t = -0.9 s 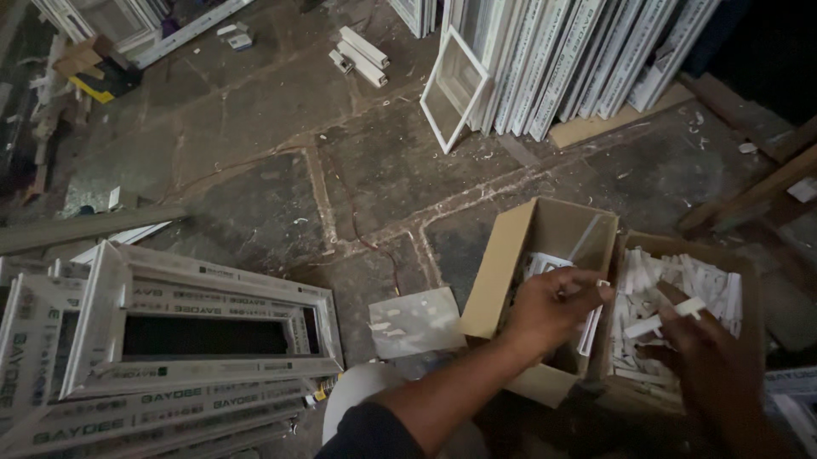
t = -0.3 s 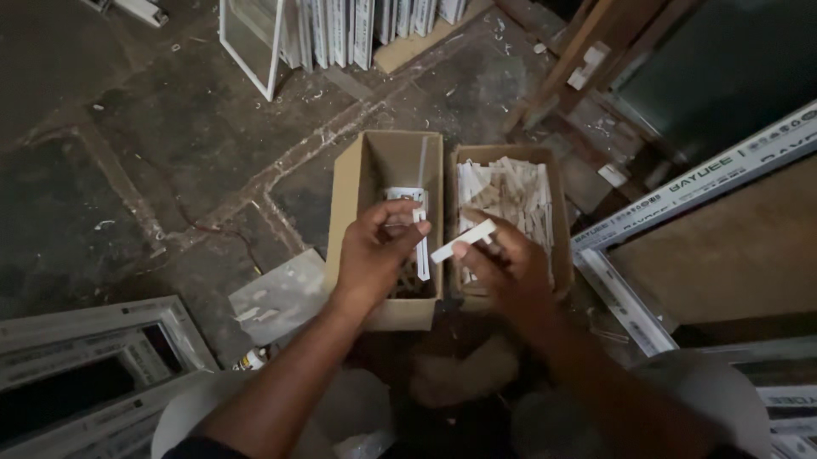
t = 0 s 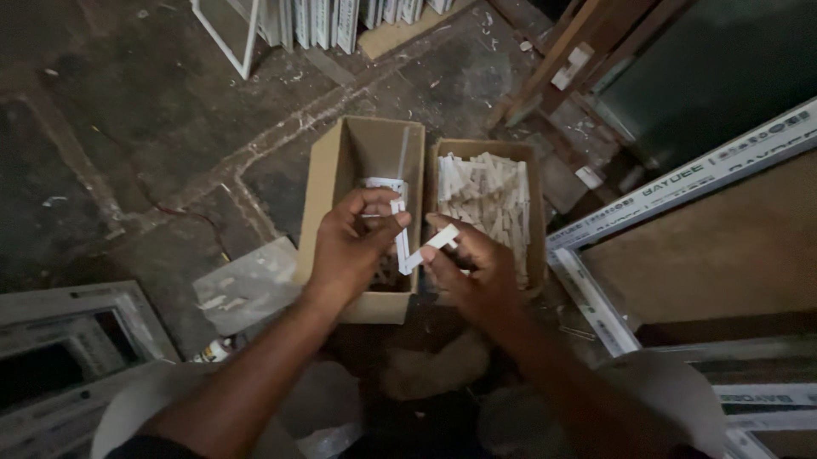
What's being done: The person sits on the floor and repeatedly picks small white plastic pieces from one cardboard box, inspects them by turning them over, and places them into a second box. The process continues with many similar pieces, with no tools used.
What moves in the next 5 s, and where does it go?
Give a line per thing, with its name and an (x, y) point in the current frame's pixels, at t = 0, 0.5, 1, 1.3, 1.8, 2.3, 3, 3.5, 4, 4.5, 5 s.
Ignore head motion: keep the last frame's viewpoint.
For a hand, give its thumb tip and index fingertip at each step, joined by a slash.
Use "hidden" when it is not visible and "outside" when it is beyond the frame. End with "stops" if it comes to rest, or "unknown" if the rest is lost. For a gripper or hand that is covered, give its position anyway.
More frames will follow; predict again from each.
white plastic channel piece: (401, 235) (393, 240) (415, 241) (414, 240) (422, 240) (414, 210) (426, 209) (414, 209) (421, 203) stops
white plastic strip: (430, 247) (423, 248) (427, 244) (418, 245) (423, 244) (417, 209) (428, 209) (416, 209) (424, 204) stops
left hand: (404, 220)/(396, 200) (399, 224)/(390, 204) (418, 225)/(415, 205) (414, 228)/(417, 208) (423, 238)/(423, 212) (379, 199)/(387, 181) (388, 202)/(400, 183) (378, 198)/(388, 183) (384, 199)/(393, 176) (387, 201)/(395, 178) (390, 206)/(393, 192)
right hand: (429, 255)/(430, 221) (420, 254)/(422, 219) (421, 255)/(435, 213) (417, 255)/(427, 209) (421, 258)/(431, 215) (439, 236)/(425, 221) (452, 234)/(444, 226) (449, 235)/(439, 230) (456, 227)/(447, 220) (460, 226)/(457, 207) (464, 220)/(459, 205)

